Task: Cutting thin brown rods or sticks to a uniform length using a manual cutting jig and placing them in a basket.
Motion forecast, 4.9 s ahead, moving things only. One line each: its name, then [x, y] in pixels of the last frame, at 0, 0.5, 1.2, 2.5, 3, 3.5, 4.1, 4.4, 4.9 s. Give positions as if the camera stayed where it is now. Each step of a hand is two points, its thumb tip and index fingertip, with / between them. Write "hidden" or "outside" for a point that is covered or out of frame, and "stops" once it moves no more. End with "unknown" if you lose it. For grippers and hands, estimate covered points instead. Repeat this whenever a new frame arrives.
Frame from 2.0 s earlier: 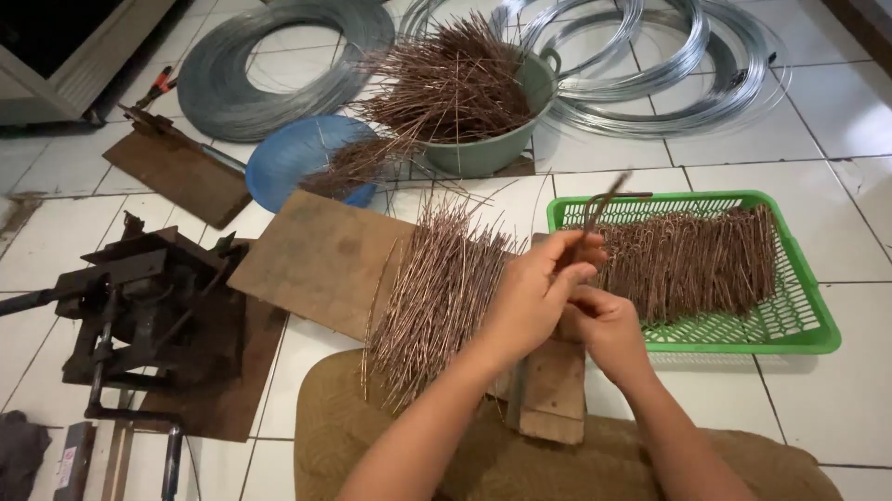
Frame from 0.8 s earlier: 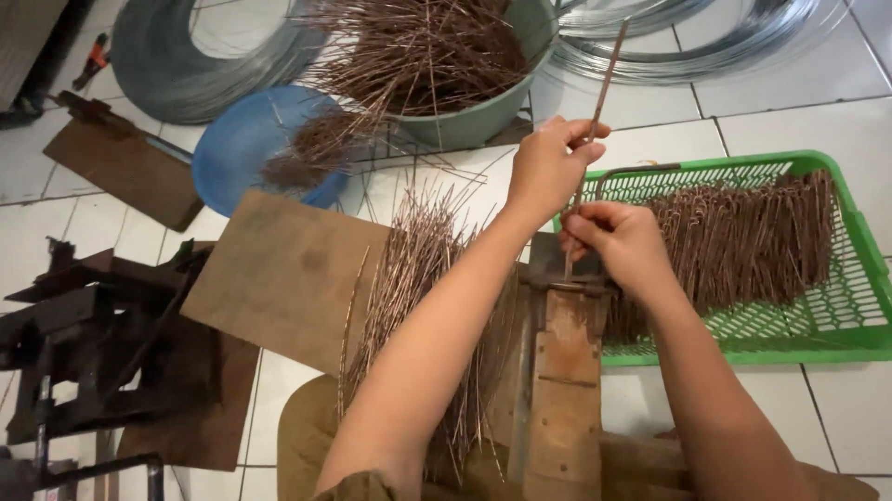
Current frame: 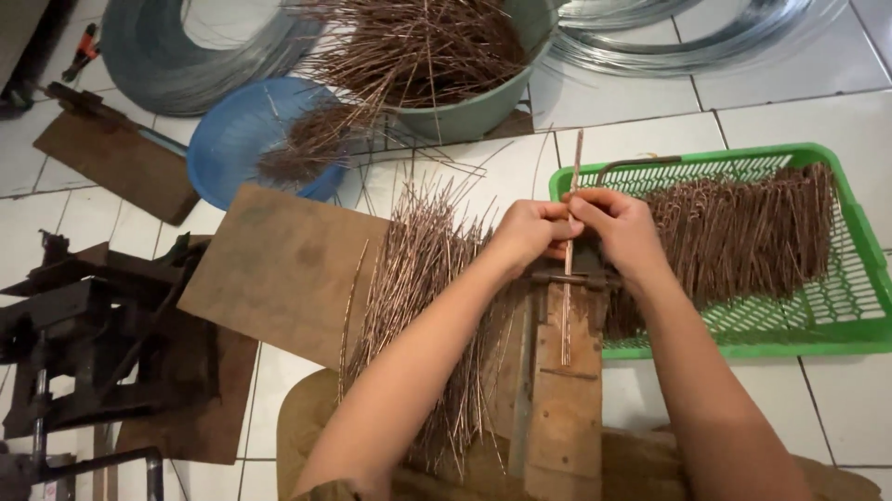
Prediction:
small bunch of copper-brown rods: [570, 248] [568, 255] [577, 247] [570, 321] [580, 362] [576, 378] [571, 371] [572, 365] [588, 345]
bent metal jig lever: [601, 178] [601, 178] [601, 178] [667, 129] hidden hidden [617, 154] [599, 200] [599, 200]
left hand: [584, 223]/[586, 215] [578, 238]/[578, 222] [578, 328]/[520, 279] [575, 330]/[532, 288] [581, 322]/[543, 290] [581, 338]/[533, 295] [576, 345]/[523, 301] [575, 343]/[517, 297] [567, 336]/[579, 340]
right hand: [570, 201]/[572, 192] [566, 211]/[567, 203] [578, 214]/[568, 211] [738, 66]/[831, 34] unknown

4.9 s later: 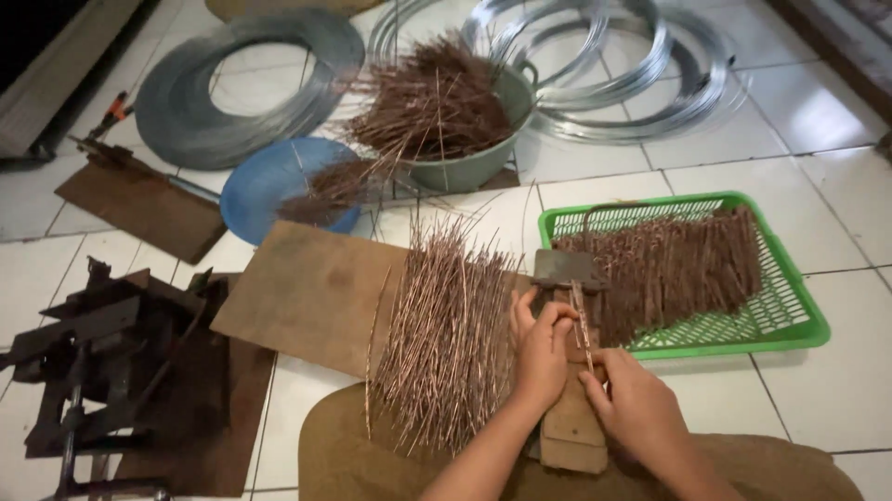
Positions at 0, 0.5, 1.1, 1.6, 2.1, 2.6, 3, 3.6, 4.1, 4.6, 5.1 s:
small bunch of copper-brown rods: [583, 328] [592, 312] [649, 267] hidden hidden hidden hidden hidden hidden hidden hidden
left hand: [566, 317]/[576, 322] [566, 322]/[564, 315] [612, 360]/[566, 297] [605, 356]/[567, 300] [602, 352]/[559, 297] [528, 319]/[510, 299] [479, 357]/[459, 343] [472, 349]/[456, 333] [476, 334]/[463, 332] [472, 334]/[457, 332] [462, 328]/[452, 331]
right hand: [583, 378]/[592, 365] [606, 345]/[600, 348] [625, 292]/[636, 288] [599, 325]/[599, 322] [601, 327]/[598, 326] [595, 322]/[599, 322] [606, 313]/[608, 310] [600, 321]/[600, 317] [599, 322]/[598, 317] stops

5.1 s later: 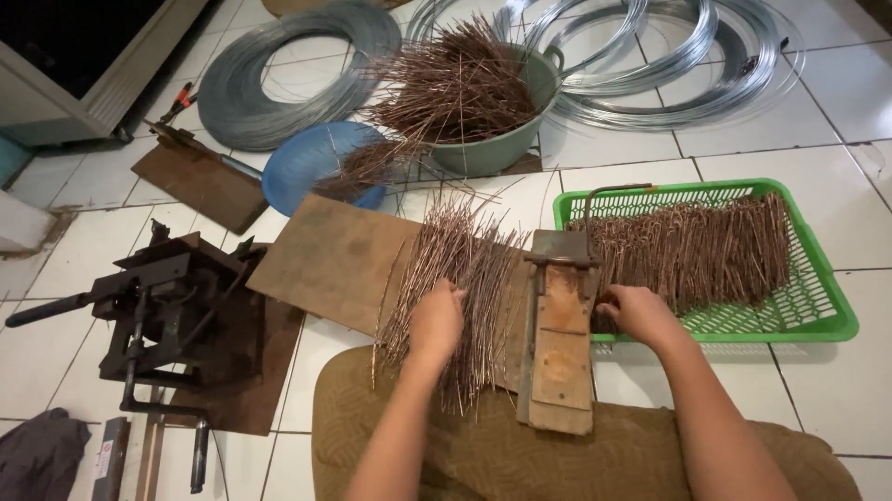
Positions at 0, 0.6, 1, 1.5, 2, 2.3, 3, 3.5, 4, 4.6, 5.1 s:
small bunch of copper-brown rods: hidden [462, 289] [448, 282] [487, 231] [528, 240] [536, 239] [514, 258] [509, 271] [526, 278] [604, 238] [614, 255]
left hand: [463, 297]/[456, 301] [459, 292]/[460, 289] [453, 293]/[456, 292] [514, 253]/[512, 240] [550, 250]/[547, 224] [556, 253]/[553, 224] [511, 258]/[506, 241] [507, 266]/[503, 249] [519, 264]/[518, 244] [596, 261]/[601, 235] [600, 261]/[611, 249]
right hand: [602, 310]/[604, 301] [564, 293]/[562, 286] [549, 304]/[546, 298] [574, 291]/[571, 286] [574, 292]/[564, 277] [569, 297]/[555, 287] [564, 298]/[552, 289] [560, 304]/[549, 296] [570, 310]/[539, 317] [583, 296]/[580, 293] [588, 305]/[591, 309]

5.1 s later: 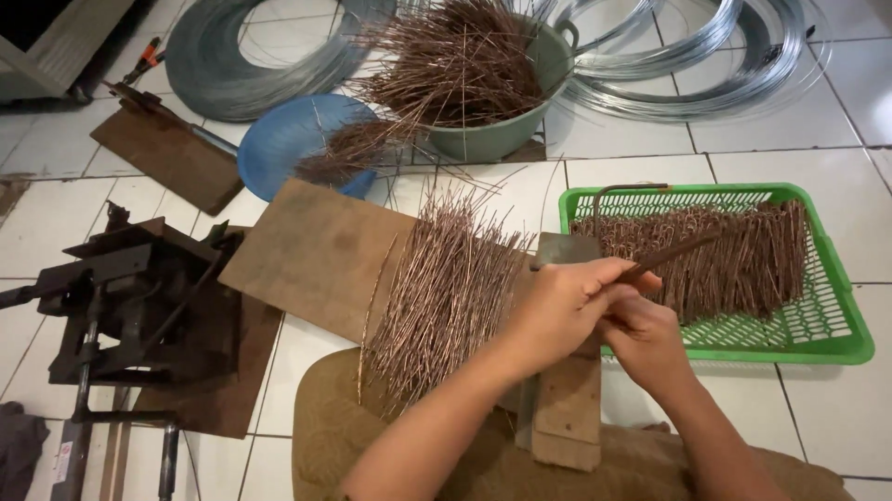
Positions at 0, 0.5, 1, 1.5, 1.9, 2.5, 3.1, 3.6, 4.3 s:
small bunch of copper-brown rods: [638, 270] [640, 162] [605, 140] [577, 203] [572, 234] [575, 252] stops
left hand: [633, 287]/[647, 274] [632, 188]/[639, 176] [619, 150]/[617, 134] [588, 191]/[585, 183] [585, 215]/[581, 207] [583, 237]/[579, 232] [581, 246]/[574, 244] [573, 295]/[521, 246] [572, 301]/[518, 262]
right hand: [599, 316]/[601, 321] [596, 226]/[591, 235] [579, 209]/[575, 214] [562, 236]/[568, 242] [592, 194]/[585, 210] [572, 203]/[574, 207] [571, 210]/[573, 211] [570, 214]/[571, 214] [570, 212]/[574, 225]

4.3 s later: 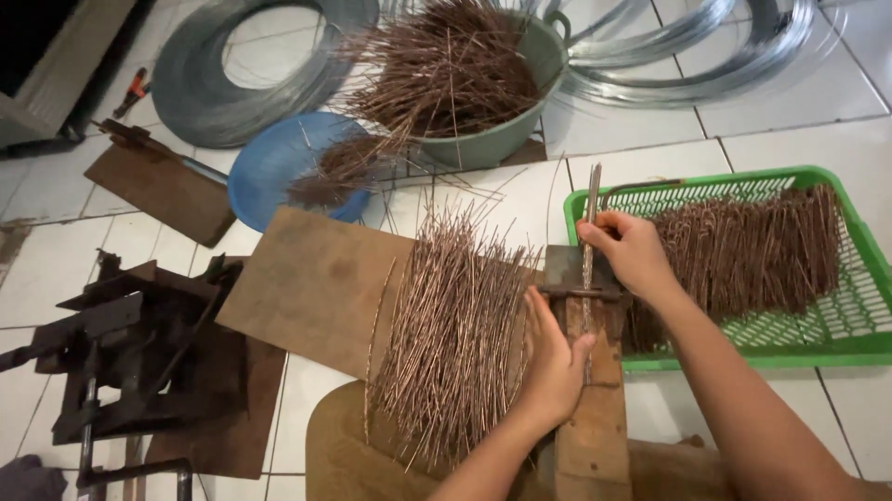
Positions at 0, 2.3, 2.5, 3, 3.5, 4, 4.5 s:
small bunch of copper-brown rods: [588, 271] [598, 366] [595, 366] [597, 356] [621, 355] [607, 300] [692, 262]
bent metal jig lever: [606, 199] hidden [621, 176] [614, 206] stops
left hand: [590, 332]/[527, 289] [598, 327]/[535, 289] [598, 331]/[538, 289] [603, 328]/[576, 277] [613, 333]/[595, 282] [605, 332]/[554, 282] [602, 328]/[555, 280]

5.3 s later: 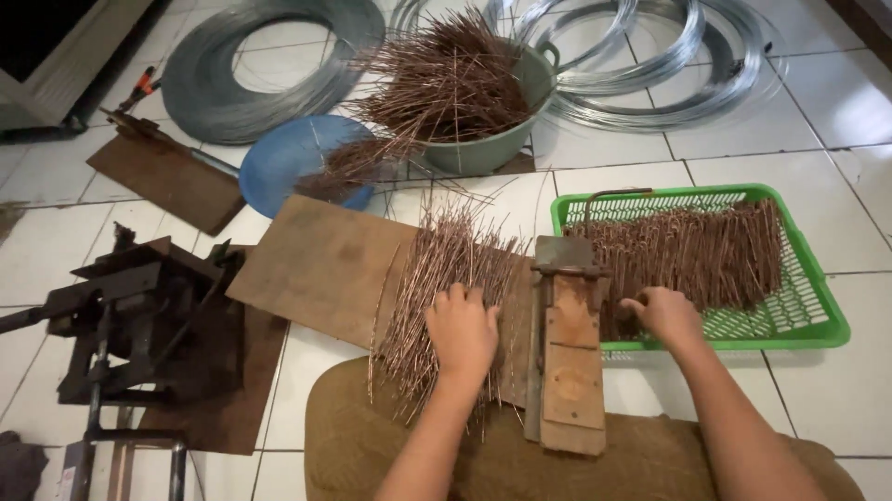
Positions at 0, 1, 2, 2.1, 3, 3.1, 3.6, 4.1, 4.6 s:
small bunch of copper-brown rods: hidden hidden [446, 270] [451, 258] [552, 251] [553, 254] [547, 248] [577, 269] [591, 261]
left hand: [495, 309]/[480, 296] [456, 299]/[454, 306] [454, 281]/[455, 276] [450, 271]/[453, 266] [569, 257]/[570, 233] [565, 255]/[567, 229] [568, 258]/[578, 240] [605, 287]/[613, 257] [605, 279]/[618, 268]
right hand: [623, 309]/[636, 312] [619, 285]/[617, 278] [613, 282]/[611, 279] [613, 283]/[611, 279] [619, 286]/[602, 276] [607, 296]/[585, 282] [587, 314]/[566, 304] [571, 345]/[571, 342] [578, 312]/[574, 305]

